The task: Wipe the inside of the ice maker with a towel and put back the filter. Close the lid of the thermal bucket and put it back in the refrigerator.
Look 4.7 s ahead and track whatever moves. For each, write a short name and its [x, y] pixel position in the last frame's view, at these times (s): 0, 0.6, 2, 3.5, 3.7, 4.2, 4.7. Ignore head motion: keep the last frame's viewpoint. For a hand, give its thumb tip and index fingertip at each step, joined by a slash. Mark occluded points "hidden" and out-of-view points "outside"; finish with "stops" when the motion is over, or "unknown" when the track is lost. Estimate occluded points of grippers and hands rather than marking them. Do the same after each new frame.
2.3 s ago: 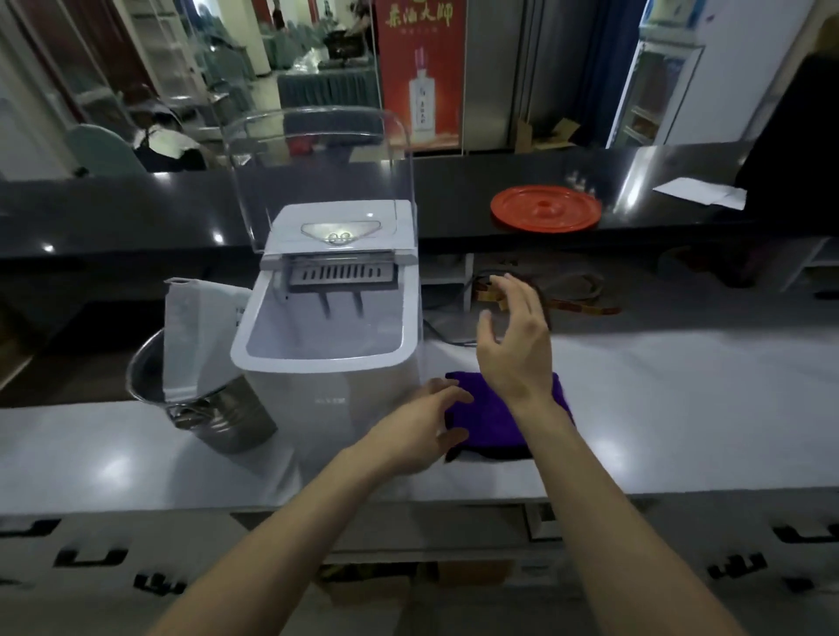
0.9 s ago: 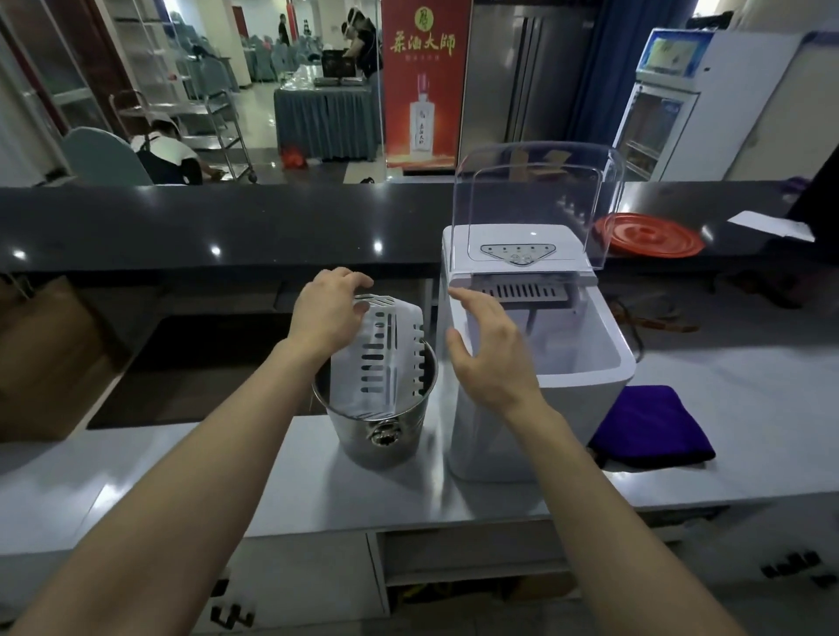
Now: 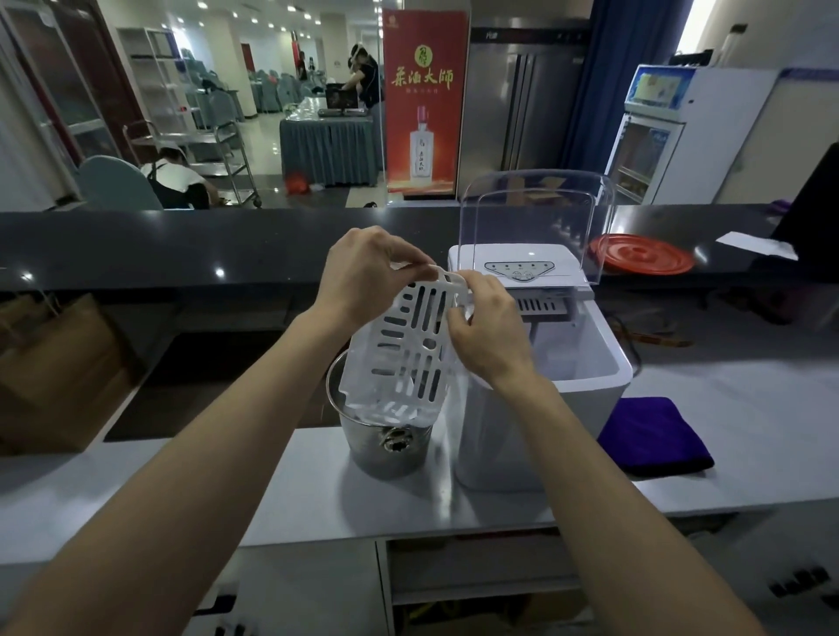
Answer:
white slotted filter basket: [404, 348] [505, 292] [520, 361] [515, 366] [515, 364] [546, 362] [546, 362]
left hand: [435, 266]/[433, 259] [444, 309]/[431, 293] [468, 347]/[457, 323] [462, 360]/[452, 323] [474, 352]/[450, 321] [377, 339]/[375, 341] [362, 358]/[362, 354]
right hand: [456, 303]/[452, 282] [570, 307]/[575, 291] [588, 351]/[605, 337] [580, 358]/[605, 337] [577, 354]/[605, 336] [502, 302]/[511, 286] [413, 340]/[412, 323]

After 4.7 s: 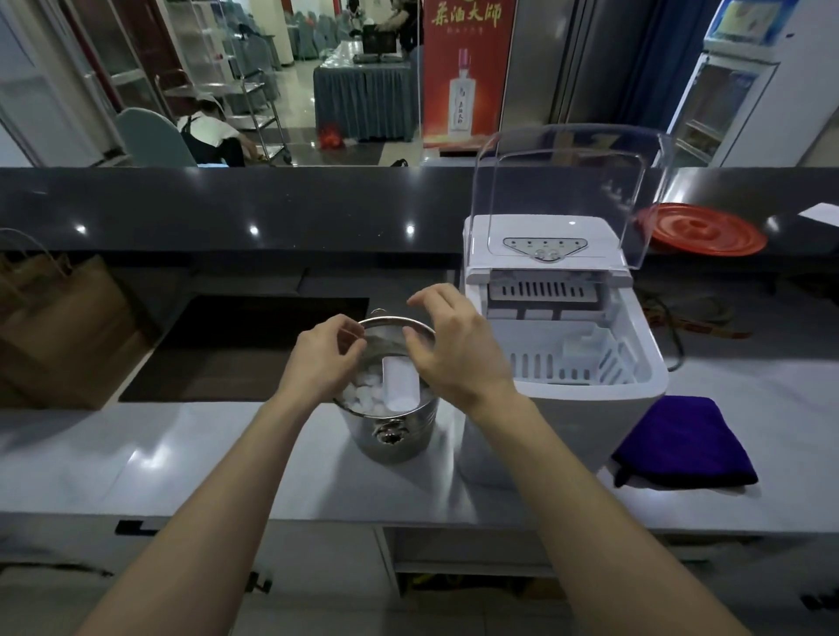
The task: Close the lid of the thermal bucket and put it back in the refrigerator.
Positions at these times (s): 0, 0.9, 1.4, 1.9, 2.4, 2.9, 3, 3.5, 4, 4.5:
white plastic ice scoop: [400, 383] [389, 371] [382, 287] [387, 261] [424, 260] [406, 314] [393, 335] [389, 373] [449, 305] [564, 330]
left hand: [362, 340]/[363, 335] [335, 339]/[345, 333] [367, 340]/[367, 345] [377, 322]/[381, 326] [411, 333]/[413, 332] [343, 306]/[359, 349] [327, 307]/[347, 348] [313, 316]/[335, 351] [365, 274]/[384, 314] [489, 293]/[489, 297]
right hand: [411, 327]/[412, 307] [378, 375]/[417, 344] [371, 270]/[432, 257] [373, 315]/[383, 324] [410, 312]/[414, 317] [428, 337]/[419, 349] [420, 354]/[410, 377] [411, 353]/[418, 368] [512, 279]/[498, 300] [600, 303]/[591, 315]

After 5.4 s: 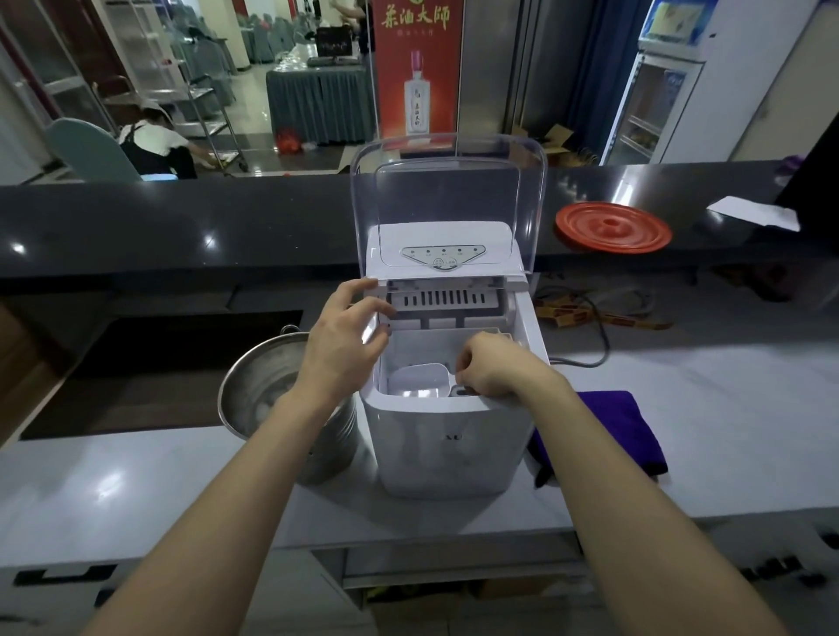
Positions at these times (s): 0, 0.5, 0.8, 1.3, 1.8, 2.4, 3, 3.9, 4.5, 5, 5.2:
clear hinged ice maker lid: [448, 205] [448, 205] [448, 205] [447, 195] [450, 285] [456, 346] [466, 336] stops
round red plastic lid: [612, 227] [612, 227] [612, 227] [612, 227] [612, 227] [612, 227] [612, 227] [612, 225] [627, 223] [641, 147] [610, 171]
left hand: [388, 324]/[392, 315] [393, 323]/[389, 305] [345, 238]/[339, 222] [351, 149]/[353, 142] [341, 292]/[352, 261] [381, 378]/[371, 336] [431, 303]/[435, 278] [577, 264]/[586, 226] [590, 234]/[597, 204] [564, 174]/[557, 147] [529, 189]/[528, 157]
right hand: [472, 375]/[469, 387] [457, 343]/[461, 344] [542, 194]/[560, 198] [536, 142]/[535, 158] [569, 275]/[564, 257] [516, 371]/[548, 332] [598, 322]/[615, 302] [628, 271]/[640, 229] [669, 236]/[657, 227] [695, 186]/[689, 180] [677, 208]/[682, 200]

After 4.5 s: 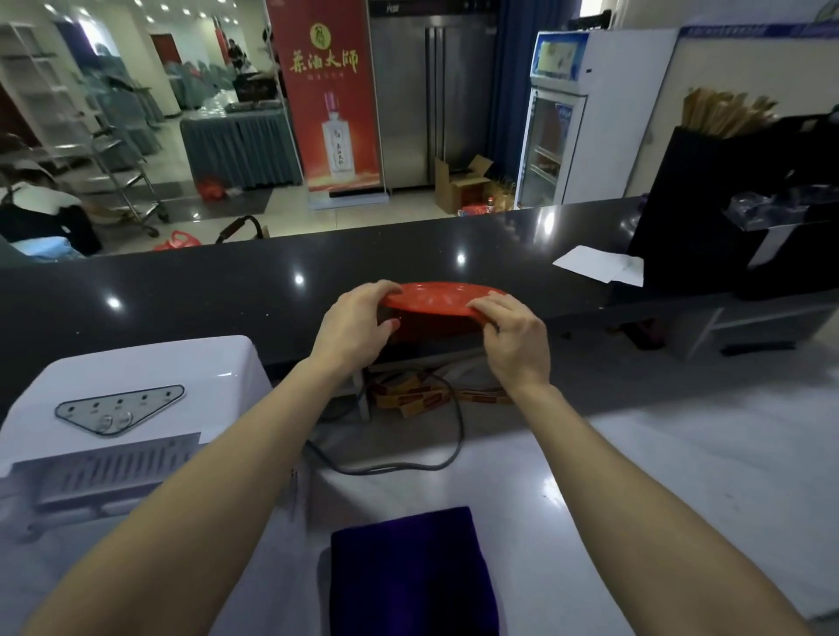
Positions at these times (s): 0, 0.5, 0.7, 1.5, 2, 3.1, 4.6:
round red plastic lid: [443, 300] [382, 235] [314, 282] outside outside outside outside
left hand: [396, 320]/[401, 284] [291, 276]/[286, 239] [216, 312]/[212, 267] outside outside outside outside
right hand: [488, 315]/[473, 305] [446, 284]/[447, 273] [392, 332]/[416, 310] outside outside outside outside

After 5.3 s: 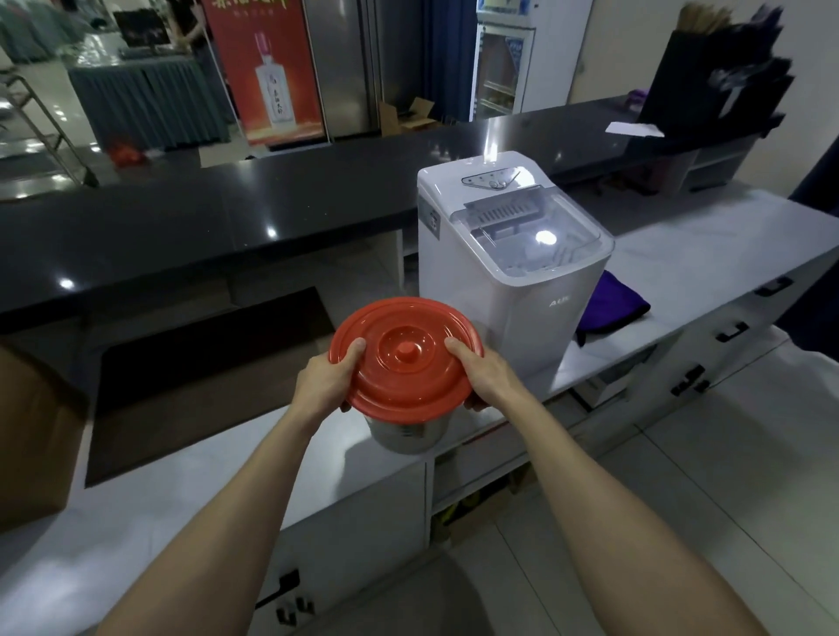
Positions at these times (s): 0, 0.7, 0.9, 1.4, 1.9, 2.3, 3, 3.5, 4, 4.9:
round red plastic lid: [406, 357] [704, 453] outside outside outside outside outside outside [804, 119] [686, 86]
stainless steel ice bucket: [408, 431] [706, 557] [830, 563] outside outside outside outside outside [814, 147] [697, 109]
left hand: [363, 335]/[360, 376] [671, 418]/[624, 441] [802, 419]/[749, 440] outside outside outside outside outside [791, 109]/[779, 130] [677, 81]/[671, 100]
right hand: [447, 335]/[454, 360] [809, 444]/[748, 445] outside outside outside outside outside outside [827, 101]/[811, 120] [698, 69]/[689, 84]

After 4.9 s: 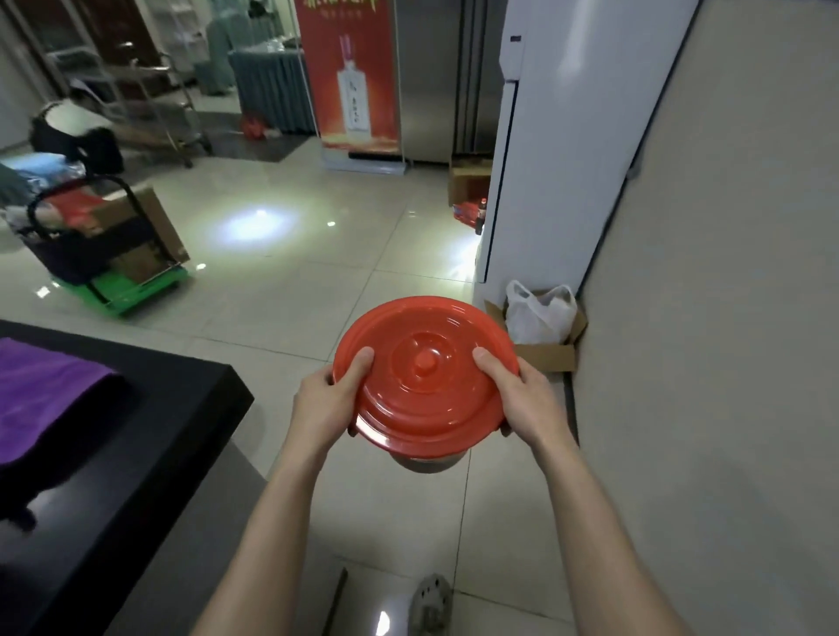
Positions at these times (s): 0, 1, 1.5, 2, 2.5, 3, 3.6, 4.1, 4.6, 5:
round red plastic lid: [426, 372] [346, 223] [227, 223] [69, 201] outside outside outside outside outside outside
stainless steel ice bucket: [427, 463] [371, 277] [270, 272] [137, 254] outside outside outside outside outside outside
left hand: [373, 347]/[368, 385] [314, 204]/[320, 229] [191, 214]/[204, 244] [19, 207]/[54, 239] outside outside outside outside outside outside
right hand: [478, 341]/[482, 362] [371, 174]/[376, 201] [237, 182]/[250, 207] [69, 160]/[92, 198] outside outside outside outside outside outside

